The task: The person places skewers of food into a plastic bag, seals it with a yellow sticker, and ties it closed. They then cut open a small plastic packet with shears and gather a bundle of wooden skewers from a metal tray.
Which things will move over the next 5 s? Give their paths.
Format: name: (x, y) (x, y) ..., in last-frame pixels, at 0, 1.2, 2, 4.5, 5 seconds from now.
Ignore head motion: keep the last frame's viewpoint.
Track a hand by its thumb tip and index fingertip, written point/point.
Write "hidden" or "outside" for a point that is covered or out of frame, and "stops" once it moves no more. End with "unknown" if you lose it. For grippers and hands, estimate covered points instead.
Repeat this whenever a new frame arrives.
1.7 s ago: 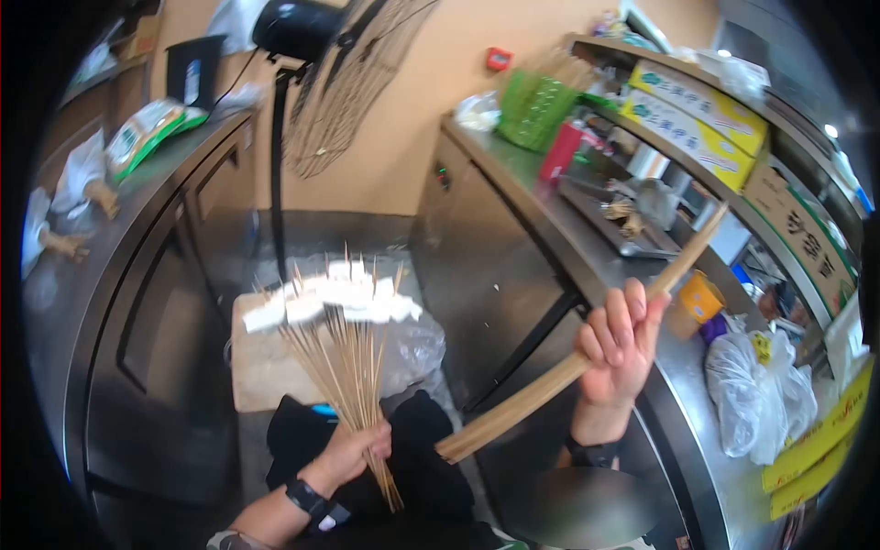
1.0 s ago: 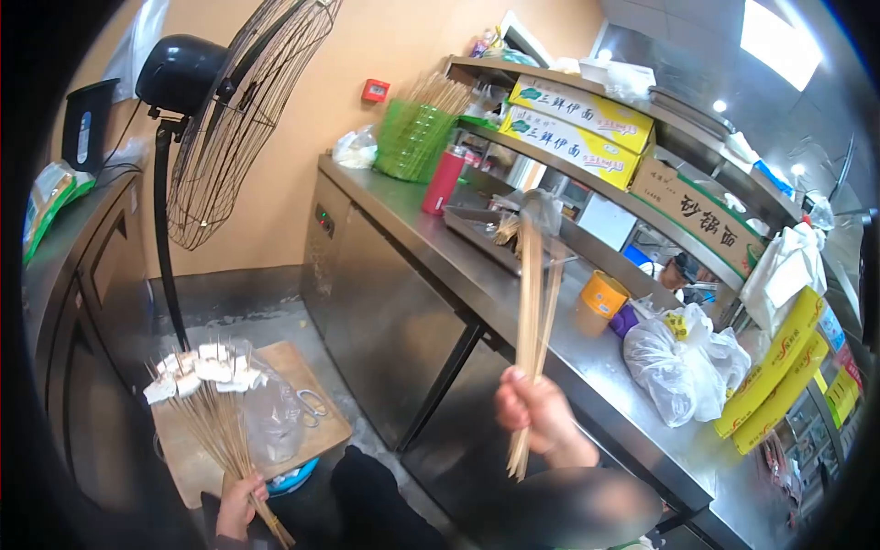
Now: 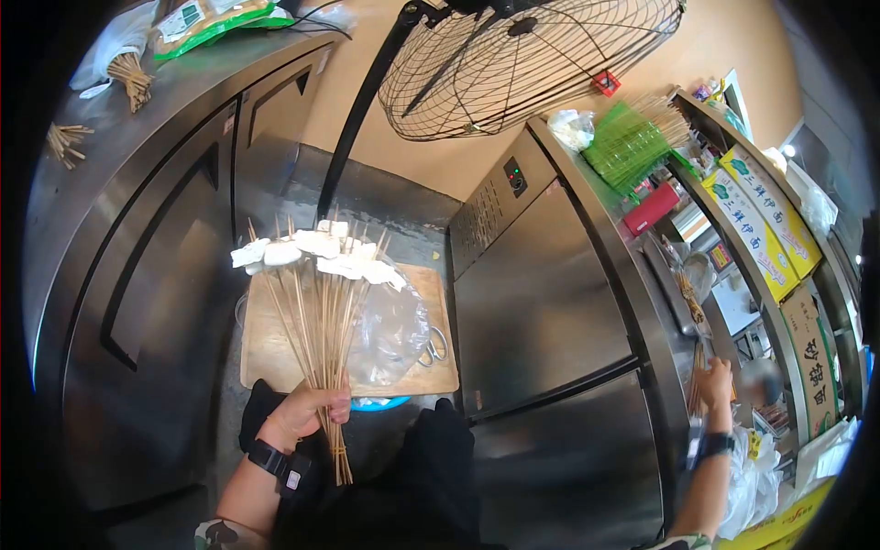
bunch of skewers with white food slices: (319, 323) (266, 312) (288, 311) hidden hidden
clear plastic bag: (388, 330) (397, 324) (383, 312) stops
left hand: (346, 395)/(344, 388) (280, 412)/(296, 396) (315, 380)/(327, 365) unknown
right hand: (701, 369)/(706, 363) (457, 282)/(447, 280) (447, 424)/(451, 428) unknown

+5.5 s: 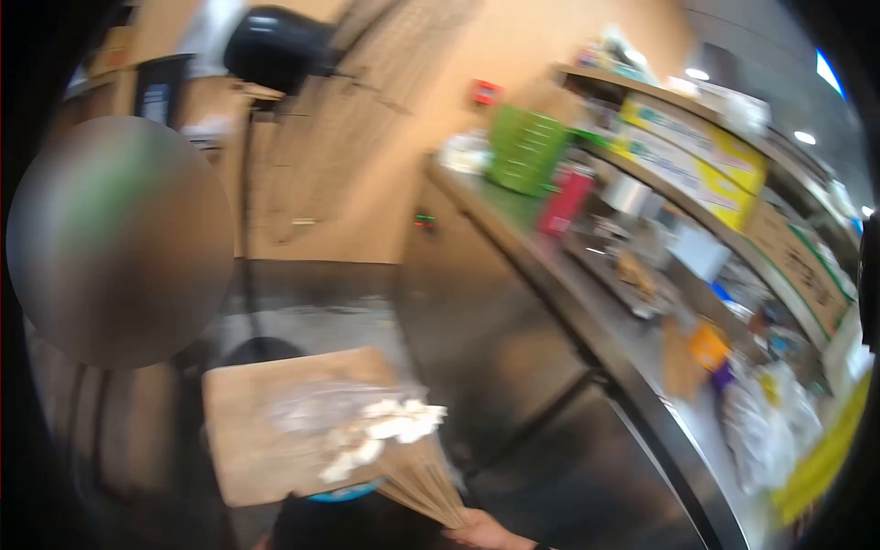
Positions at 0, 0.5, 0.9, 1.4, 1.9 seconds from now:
bunch of skewers with white food slices: (406, 465) (400, 478) (406, 497) (449, 475) (424, 476)
left hand: (262, 534)/(272, 542) (336, 534)/(327, 516) (355, 534)/(345, 515) outside (341, 494)/(331, 481)
right hand: (441, 534)/(437, 524) (445, 538)/(438, 521) (458, 544)/(455, 532) (484, 536)/(481, 522) (466, 537)/(464, 523)

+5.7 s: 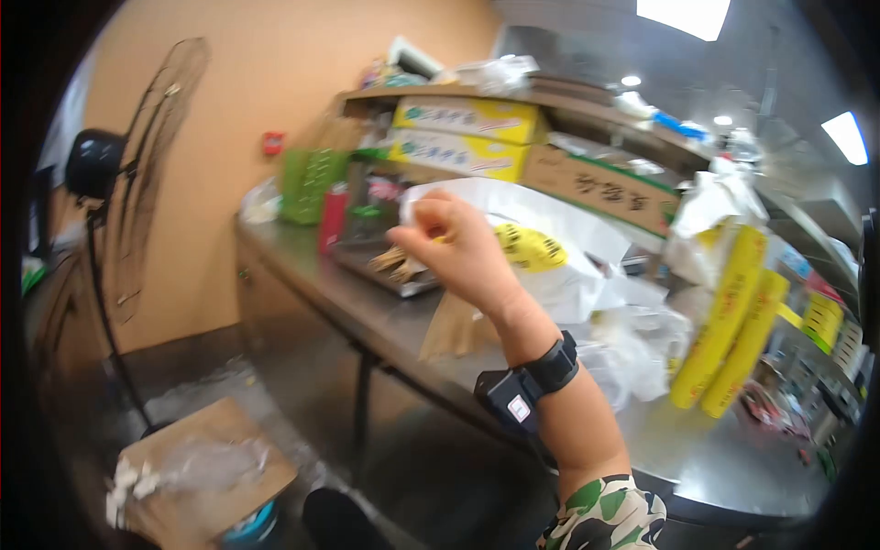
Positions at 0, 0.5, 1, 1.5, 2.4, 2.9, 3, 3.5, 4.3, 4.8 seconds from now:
bunch of skewers with white food slices: hidden (205, 505) (228, 499) (221, 498) (215, 505) (214, 505) (217, 505) (212, 514) hidden (182, 479)
white plastic bag with yellow logo: hidden (286, 546) (325, 522) (319, 529) (314, 535) (285, 542) (281, 542) (299, 537) (225, 517) (257, 520)

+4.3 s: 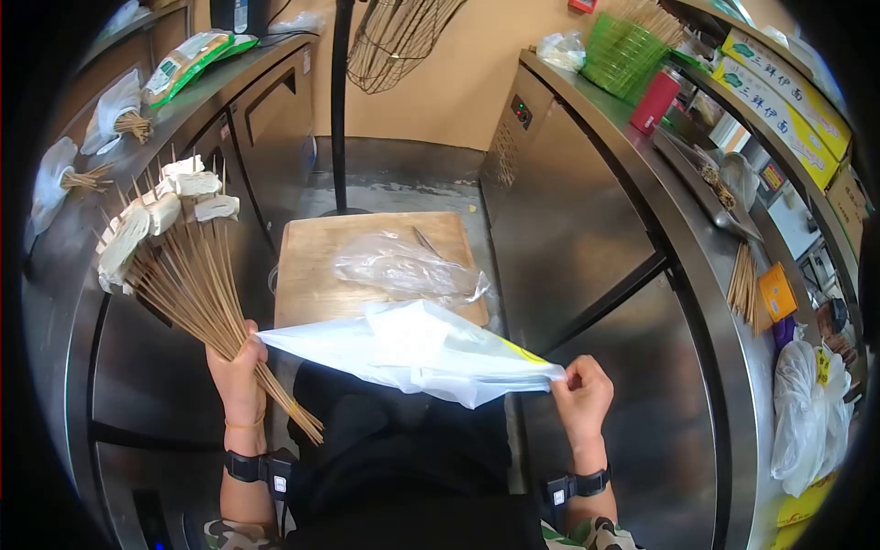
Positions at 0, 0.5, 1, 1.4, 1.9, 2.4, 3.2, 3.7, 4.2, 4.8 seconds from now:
bunch of skewers with white food slices: (199, 282) (382, 285) (472, 302) (470, 301) (481, 308) (552, 312) (535, 369) (545, 348) (551, 343) (675, 267)
white plastic bag with yellow logo: (413, 353) (466, 384) (466, 384) (466, 384) (466, 384) (424, 390) (424, 384) (426, 389) (460, 375) (606, 338)
left hand: (259, 336)/(246, 320) (401, 368)/(376, 333) (440, 411)/(419, 344) (431, 406)/(423, 349) (406, 401)/(411, 370) (436, 435)/(437, 410) (443, 386)/(440, 387) (403, 363)/(410, 362) (411, 385)/(419, 389) (297, 335)/(295, 313)
right hand: (562, 375)/(572, 382) (422, 410)/(457, 334) (429, 369)/(468, 319) (422, 368)/(456, 320) (447, 362)/(467, 326) (551, 369)/(531, 332) (567, 431)/(502, 392) (563, 406)/(524, 369) (540, 390)/(529, 364) (630, 359)/(658, 284)

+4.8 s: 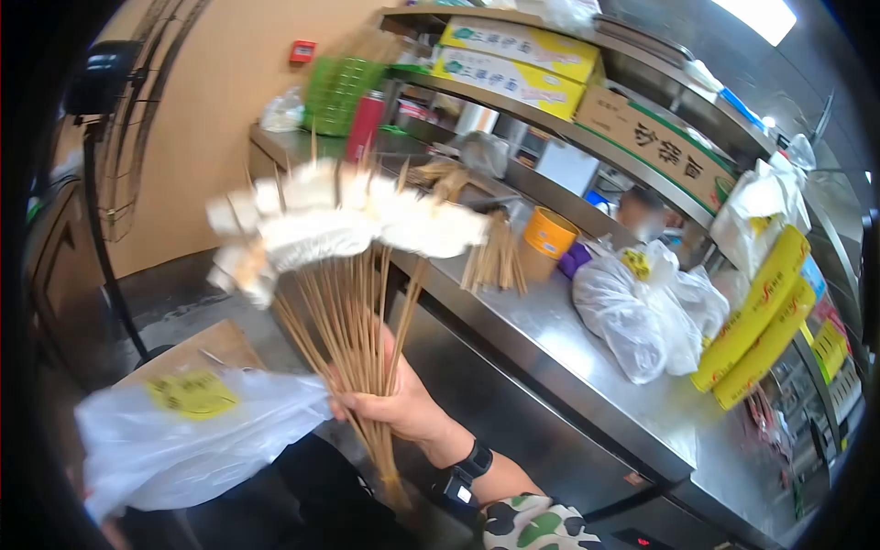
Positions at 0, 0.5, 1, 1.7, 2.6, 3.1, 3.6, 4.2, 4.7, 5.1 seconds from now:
bunch of skewers with white food slices: (351, 302) (384, 382) (403, 389) (355, 476) (331, 434) (324, 424) (330, 429) (343, 445) (337, 475) (313, 434)
white plastic bag with yellow logo: (199, 433) (299, 492) (292, 473) (245, 464) (243, 404) (231, 388) (264, 377) (268, 411) (272, 444) (254, 422)
left hand: (142, 490)/(130, 473) (245, 534)/(246, 513) (223, 467)/(240, 453) (224, 483)/(233, 456) (329, 520)/(329, 472) (295, 480)/(268, 447) (228, 436)/(223, 422) (224, 457)/(240, 438) (218, 443)/(221, 437) (223, 462)/(222, 446)
right hand: (344, 405)/(349, 323) (393, 441)/(397, 389) (406, 460)/(405, 396) (413, 504)/(387, 456) (348, 475)/(349, 427) (353, 464)/(331, 450) (381, 464)/(332, 463) (366, 460)/(331, 467) (344, 468)/(314, 477) (338, 466)/(310, 475)

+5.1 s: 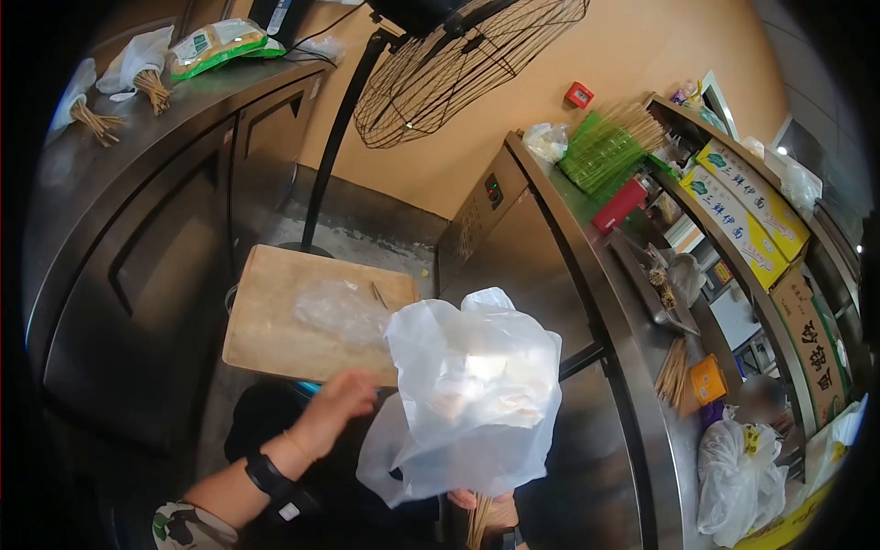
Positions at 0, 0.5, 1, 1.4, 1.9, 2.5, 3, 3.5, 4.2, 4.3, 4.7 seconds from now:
bunch of skewers with white food slices: (484, 429) (463, 430) (447, 444) (434, 458) (428, 443) (387, 453) (394, 446) (385, 399) (418, 388) (420, 375) (346, 348)
white plastic bag with yellow logo: (467, 396) (435, 394) (416, 398) (402, 415) (404, 405) (365, 395) (367, 393) (380, 306) (396, 322) (403, 319) (304, 265)
left hand: (380, 400)/(383, 385) (347, 399)/(342, 400) (353, 383)/(357, 367) (345, 366)/(348, 355) (319, 374)/(305, 333) (401, 418)/(415, 387) (376, 484)/(387, 477) (351, 426)/(339, 371) (320, 413)/(338, 406) (343, 416)/(356, 401) (331, 403)/(337, 373)
right hand: (487, 465)/(449, 457) (481, 468)/(449, 472) (474, 481)/(434, 479) (461, 490)/(419, 485) (440, 477)/(418, 468) (390, 493)/(383, 466) (391, 460)/(388, 439) (370, 398)/(411, 351) (380, 405)/(447, 368) (373, 410)/(439, 368) (334, 456)/(365, 393)

